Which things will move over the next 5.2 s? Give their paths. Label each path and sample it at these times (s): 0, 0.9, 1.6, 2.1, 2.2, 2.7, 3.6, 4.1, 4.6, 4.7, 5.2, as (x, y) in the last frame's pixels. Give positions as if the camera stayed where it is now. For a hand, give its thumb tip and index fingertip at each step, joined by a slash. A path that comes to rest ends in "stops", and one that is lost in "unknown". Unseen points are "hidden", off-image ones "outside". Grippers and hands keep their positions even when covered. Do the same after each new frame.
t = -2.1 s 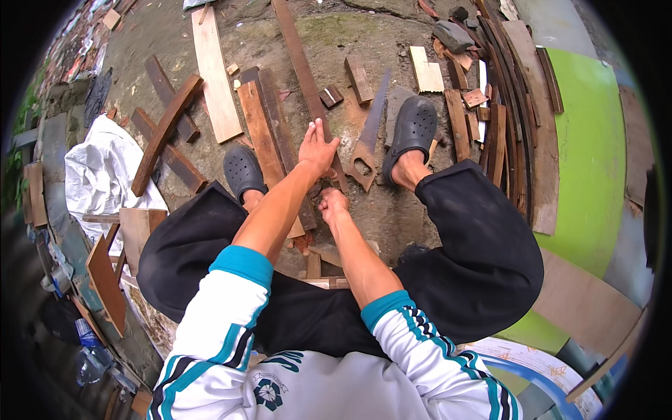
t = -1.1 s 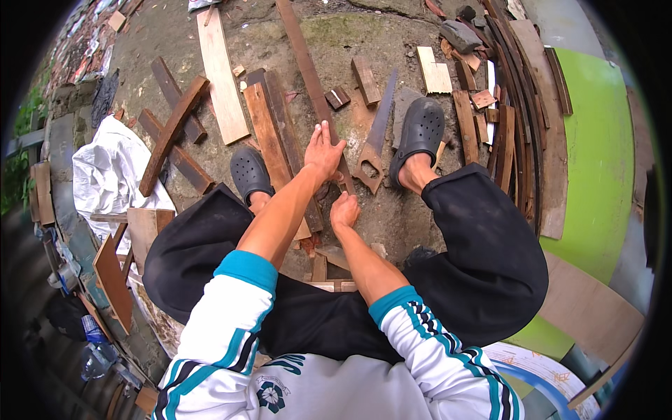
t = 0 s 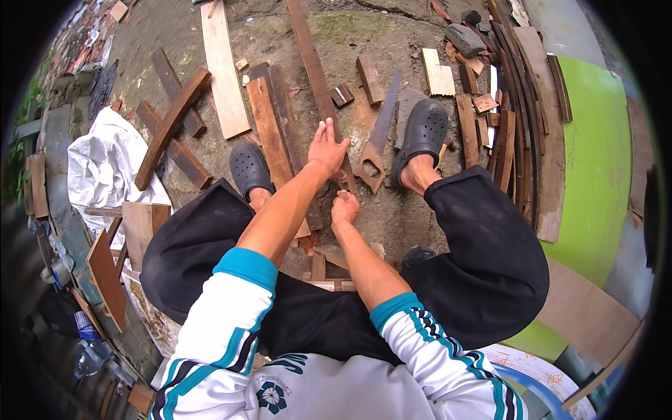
long dark brown plank: (316, 78) (316, 78) (316, 78) (316, 78) (316, 78) (316, 78) (316, 78) (317, 79) (317, 81) (321, 80) (341, 76)
light brown wooden beam: hidden hidden hidden hidden hidden hidden hidden hidden (308, 87) (313, 93) (323, 92)
right hand: (342, 191)/(338, 194) (346, 193)/(348, 198) (346, 193)/(346, 200) (346, 192)/(346, 199) (346, 193)/(347, 199) (350, 207)/(348, 212) (334, 189)/(330, 186) (345, 215)/(346, 221) (346, 184)/(354, 166) (351, 181)/(356, 165) (377, 173)/(378, 160)

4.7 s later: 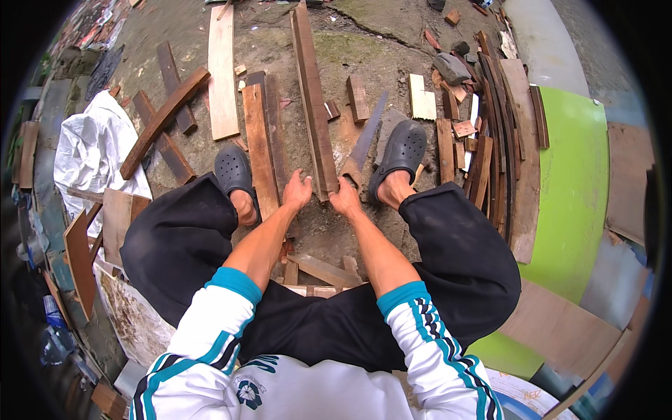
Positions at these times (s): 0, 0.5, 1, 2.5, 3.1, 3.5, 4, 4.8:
long dark brown plank: (314, 92) (333, 91) (343, 101) (299, 89) stops
light brown wooden beam: (304, 105) (313, 105) (312, 102) (275, 88) (216, 109) (236, 119) (291, 143) (322, 165)
left hand: (311, 178)/(299, 167) (320, 175)/(308, 172) (334, 176)/(310, 169) (261, 103)/(295, 109) (244, 121)/(265, 129) (260, 121)/(290, 124) (340, 144)/(366, 153) (265, 148)/(297, 138)
right hand: (331, 193)/(337, 179) (356, 187)/(358, 175) (359, 184)/(361, 178) (325, 156)/(338, 165) (321, 115)/(324, 119) (319, 177)/(324, 149) (376, 216)/(394, 176) (438, 205)/(439, 172)

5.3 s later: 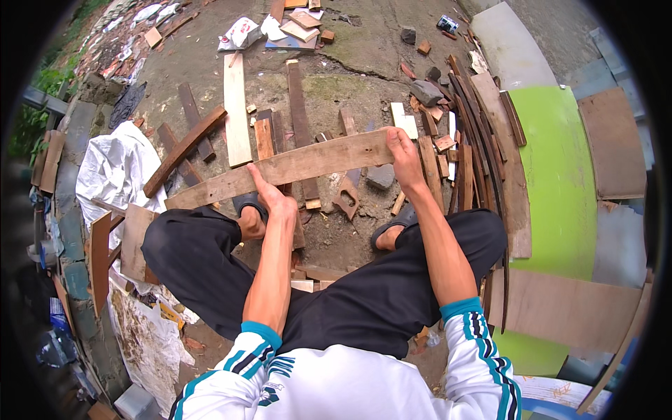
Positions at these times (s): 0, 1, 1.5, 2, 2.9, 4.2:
light brown wooden beam: (286, 168) (277, 176) (277, 172) (277, 169) (270, 153) (275, 190)
left hand: (248, 165)/(260, 165) (217, 174)/(235, 160) (231, 166)/(244, 161) (244, 158)/(245, 163) (257, 155)/(259, 154) (274, 189)/(276, 190)
right hand: (389, 130)/(380, 134) (372, 185)/(380, 148) (366, 177)/(368, 147) (380, 133)/(376, 158) (374, 126)/(371, 131) (362, 173)/(364, 170)

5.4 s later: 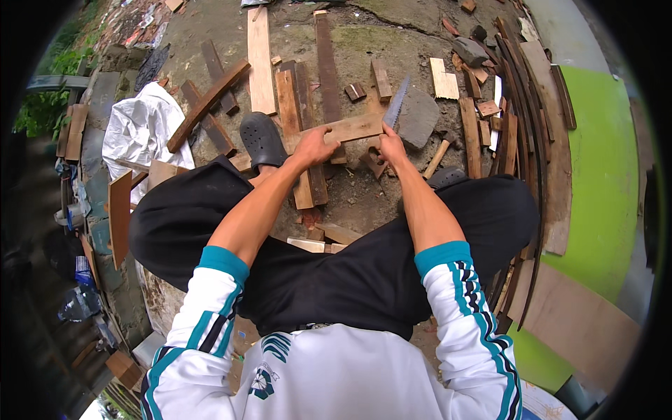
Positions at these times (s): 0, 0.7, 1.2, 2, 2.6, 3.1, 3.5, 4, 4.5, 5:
light brown wooden beam: (299, 142) (302, 140) (301, 146) (303, 140) (311, 137) (311, 134) (308, 138) stops
hand saw with wooden handle: (391, 115) (391, 115) (391, 115) (391, 115) (396, 114) (401, 129) (400, 126) (385, 115) (391, 102) (391, 102)
left hand: (338, 143)/(327, 128) (360, 131)/(346, 122) (359, 133)/(344, 129) (360, 130)/(345, 126) (347, 127)/(333, 122) (341, 147)/(323, 116) (347, 139)/(326, 124) (366, 133)/(346, 129) (368, 132)/(346, 126) (367, 127)/(346, 127)
right hand: (381, 136)/(381, 124) (385, 163)/(388, 163) (381, 143)/(378, 133) (366, 183)/(368, 179) (384, 172)/(390, 162) (396, 177)/(402, 182) (383, 187)/(385, 196) (375, 194)/(389, 191) (379, 191)/(384, 194) (392, 148)/(393, 147)

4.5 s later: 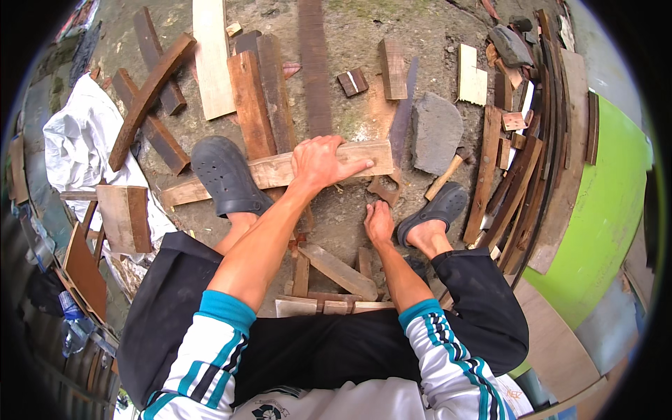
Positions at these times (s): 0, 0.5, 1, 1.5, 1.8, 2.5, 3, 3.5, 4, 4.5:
light brown wooden beam: (279, 170) (281, 169) (281, 164) (286, 159) (268, 158) (269, 150) (272, 147) (273, 145) (277, 154) (264, 152)
left hand: (370, 165)/(338, 144) (370, 158)/(337, 144) (361, 142)/(337, 134) (334, 191)/(313, 153) (329, 211)/(306, 176) (321, 196)/(297, 162) (329, 189)/(310, 156) (320, 207)/(300, 175) (329, 207)/(309, 173) (320, 222)/(298, 190)
right hand: (370, 205)/(375, 207) (396, 173)/(395, 168) (388, 148)/(378, 148) (378, 127)/(374, 140) (374, 117)/(375, 132) (373, 106)/(372, 126) (375, 103)/(377, 129) (376, 100)/(378, 128) (373, 114)/(377, 133) (376, 106)/(374, 132)

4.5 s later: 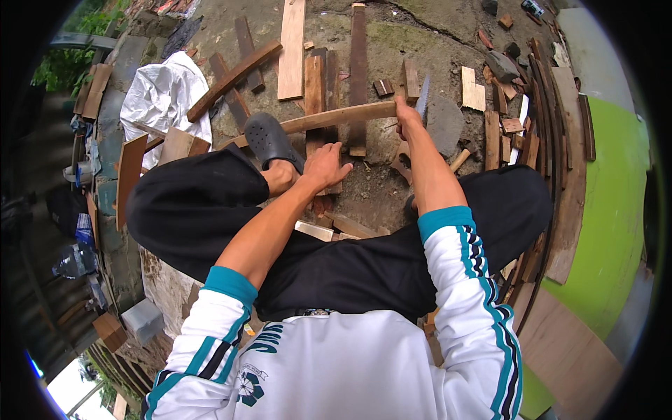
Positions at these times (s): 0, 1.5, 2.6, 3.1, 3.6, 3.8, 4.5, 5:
small dark wood block with pale stripe: (383, 87) (382, 92) (380, 123) stops
left hand: (350, 166)/(337, 142) (366, 129)/(350, 123) (376, 122)/(375, 109) (378, 136)/(378, 107) stops
right hand: (398, 97)/(397, 117) (391, 90)/(380, 78) (384, 131)/(389, 134) (380, 130)/(385, 135) (383, 132)/(390, 133) (383, 133)/(390, 133) (383, 132)/(389, 132) (403, 131)/(407, 131)

